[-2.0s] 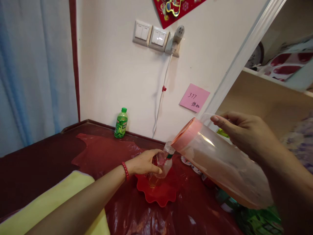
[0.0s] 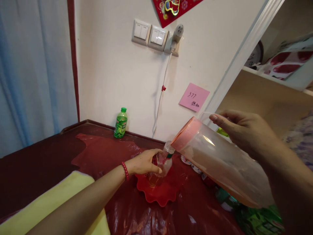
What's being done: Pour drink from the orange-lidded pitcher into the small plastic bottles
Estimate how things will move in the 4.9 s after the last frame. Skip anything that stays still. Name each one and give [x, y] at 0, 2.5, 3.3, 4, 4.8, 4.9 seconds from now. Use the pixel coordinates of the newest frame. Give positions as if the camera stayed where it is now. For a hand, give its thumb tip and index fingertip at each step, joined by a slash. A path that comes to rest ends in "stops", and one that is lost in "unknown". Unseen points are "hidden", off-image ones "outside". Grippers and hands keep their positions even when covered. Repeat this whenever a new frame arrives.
clear pitcher with orange lid: [220, 161] [234, 211] [226, 182] [220, 185] stops
left hand: [161, 173]/[169, 154] [169, 173]/[168, 153] [167, 171]/[167, 154] [164, 172]/[165, 154] [162, 179]/[163, 158] [162, 179]/[162, 158]
right hand: [209, 116]/[213, 124] [273, 207]/[253, 204] [262, 177]/[250, 184] [276, 195]/[270, 191] outside outside

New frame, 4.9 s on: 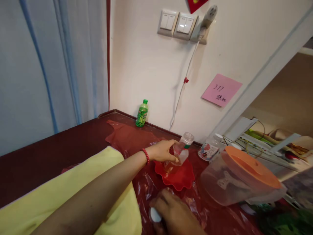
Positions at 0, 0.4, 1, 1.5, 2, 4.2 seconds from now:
white bottle cap: [156, 214] [202, 141] [189, 135] [188, 135] [188, 136] [180, 132]
left hand: [178, 163]/[179, 146] [177, 163]/[180, 147] [178, 165]/[180, 148] [178, 164]/[180, 147] [178, 164]/[180, 147] [178, 156]/[179, 146]
right hand: [160, 222]/[151, 208] [202, 146]/[199, 135] [187, 137]/[186, 131] [189, 136]/[187, 132] [188, 135]/[190, 130] unknown

